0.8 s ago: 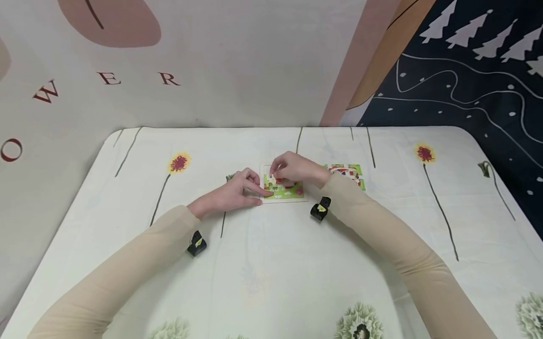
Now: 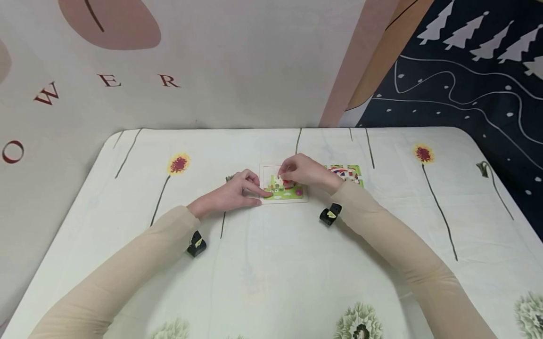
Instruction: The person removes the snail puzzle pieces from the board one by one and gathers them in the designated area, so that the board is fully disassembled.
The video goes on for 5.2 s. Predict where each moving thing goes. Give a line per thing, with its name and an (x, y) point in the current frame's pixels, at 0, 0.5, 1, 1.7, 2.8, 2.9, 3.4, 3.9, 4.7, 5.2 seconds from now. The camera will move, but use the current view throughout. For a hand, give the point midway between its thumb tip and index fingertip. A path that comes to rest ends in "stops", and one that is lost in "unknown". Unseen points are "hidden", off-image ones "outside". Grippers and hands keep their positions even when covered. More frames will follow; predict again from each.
green and cream puzzle edge piece: (277, 182) (289, 180) (301, 181) (318, 183) (323, 186) stops
right hand: (273, 177) (287, 175) (298, 174) (314, 177) (319, 181) (318, 182) (319, 181) (317, 178) (300, 182) (294, 184)

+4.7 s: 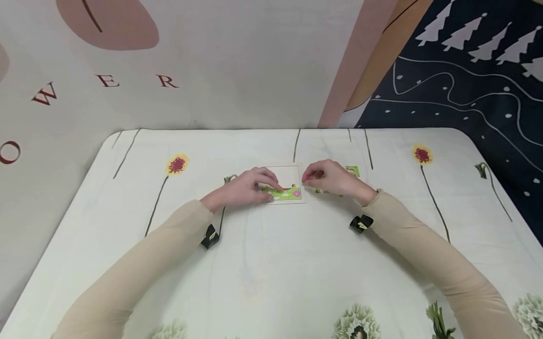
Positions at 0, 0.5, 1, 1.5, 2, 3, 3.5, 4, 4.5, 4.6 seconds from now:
puzzle corner piece with pink flower: (295, 193) (295, 193) (296, 192) (296, 192) (299, 191) (329, 192) (340, 192) (351, 195) (358, 200) (358, 200)
right hand: (298, 183) (292, 185) (288, 187) (288, 185) (292, 182) (322, 183) (334, 182) (344, 185) (350, 189) (351, 189)

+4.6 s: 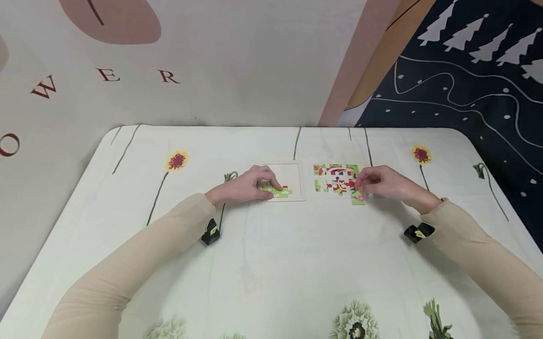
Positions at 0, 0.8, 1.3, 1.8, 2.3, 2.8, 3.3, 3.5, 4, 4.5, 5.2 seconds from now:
right hand: (351, 188) (351, 190) (355, 191) (354, 192) (335, 187) (315, 186) (299, 185) (292, 184) (283, 186) (279, 187) (278, 186)

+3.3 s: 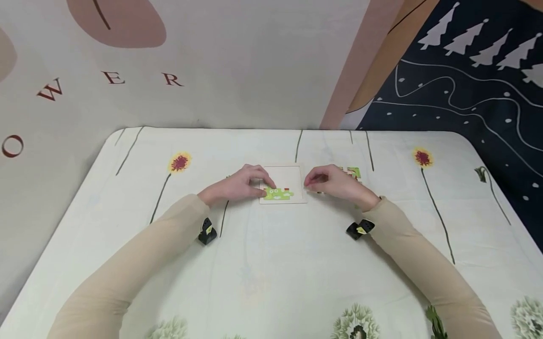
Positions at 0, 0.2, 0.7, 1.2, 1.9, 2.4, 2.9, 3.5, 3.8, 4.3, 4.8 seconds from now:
green puzzle edge piece with red tab: (283, 194) (283, 194) (283, 194) (284, 194) (283, 193) (291, 192) (308, 191) (323, 192) (330, 193) (336, 196) (341, 200)
right hand: (300, 187) (293, 186) (284, 188) (280, 189) (280, 188) (289, 186) (307, 185) (322, 186) (328, 188) (335, 191) (340, 195)

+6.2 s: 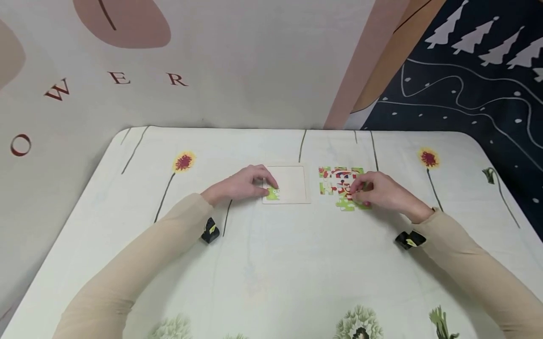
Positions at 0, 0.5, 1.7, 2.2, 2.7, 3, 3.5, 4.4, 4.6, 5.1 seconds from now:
green puzzle corner piece: (272, 194) (272, 194) (272, 194) (272, 194) (272, 194) (272, 193) (273, 193) (289, 195) (293, 195) (304, 198)
right hand: (345, 196) (329, 193) (280, 187) (268, 186) (267, 189) (267, 187) (267, 186) (283, 186) (288, 188) (300, 190)

